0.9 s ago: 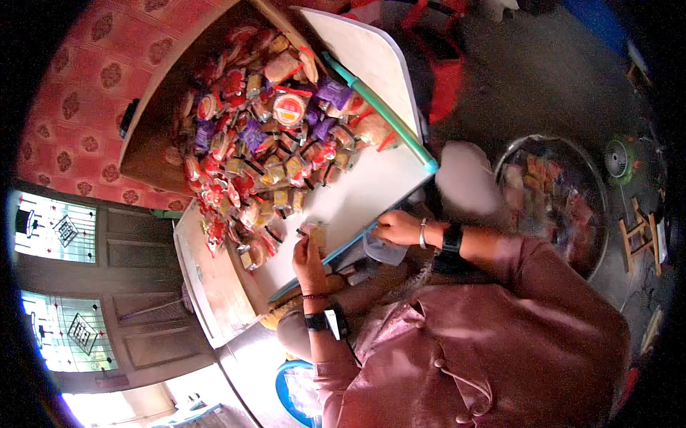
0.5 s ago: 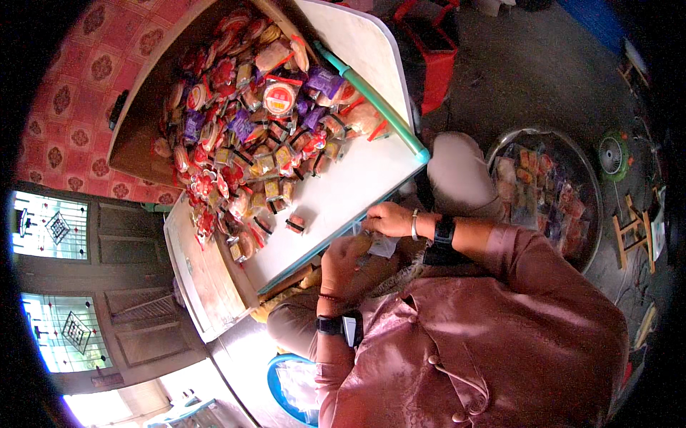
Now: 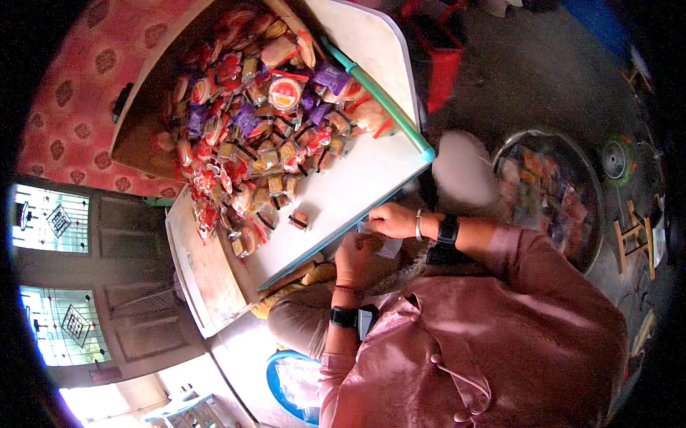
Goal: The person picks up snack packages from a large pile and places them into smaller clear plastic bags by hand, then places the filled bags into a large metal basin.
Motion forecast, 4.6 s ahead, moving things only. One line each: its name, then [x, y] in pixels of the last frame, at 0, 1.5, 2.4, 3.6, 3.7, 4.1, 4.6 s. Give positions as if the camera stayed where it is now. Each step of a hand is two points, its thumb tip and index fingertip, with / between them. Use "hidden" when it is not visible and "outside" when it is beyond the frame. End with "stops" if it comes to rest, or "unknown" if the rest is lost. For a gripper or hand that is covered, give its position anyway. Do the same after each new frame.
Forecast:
wrapped square snack with dark strip: [299, 220] [321, 228] hidden hidden hidden hidden hidden
wrapped square yellow snack: [290, 187] [290, 187] [290, 187] [302, 199] [304, 198] [331, 219] hidden
left hand: [371, 238]/[365, 238] [308, 225]/[313, 232] [371, 238]/[365, 243] [308, 202]/[297, 190] [309, 204]/[298, 193] [337, 222]/[327, 219] [383, 243]/[363, 237]

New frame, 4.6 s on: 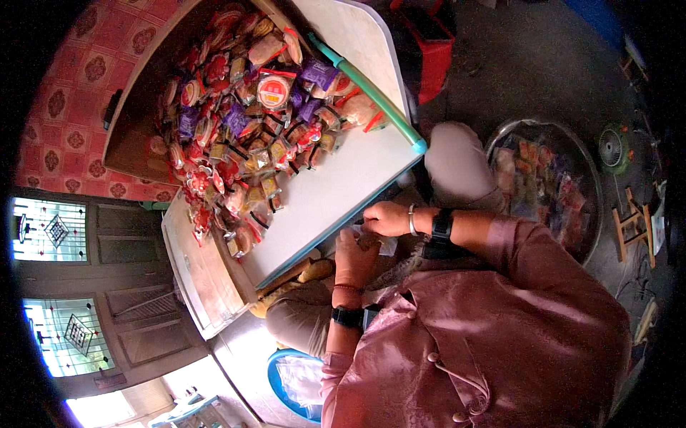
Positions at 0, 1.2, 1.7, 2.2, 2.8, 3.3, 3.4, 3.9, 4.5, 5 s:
small clear plastic bag: [378, 242] [357, 257] [343, 259] [341, 253] [343, 247] [350, 246] [349, 244] [351, 241] stops
left hand: [377, 239]/[357, 234] [316, 257]/[334, 235] [304, 265]/[324, 238] [300, 263]/[317, 237] [320, 251]/[329, 237] [322, 247]/[332, 231] [323, 247]/[333, 232] [321, 246]/[335, 232] [327, 246]/[335, 235] [338, 252]/[342, 237]
right hand: [364, 227]/[372, 224] [374, 233]/[373, 232] [382, 264]/[372, 262] [373, 247]/[362, 246] [362, 254]/[342, 230] [360, 243]/[353, 230] [360, 239]/[355, 228] [363, 234]/[359, 221] [362, 238]/[363, 228] [361, 224]/[367, 222]

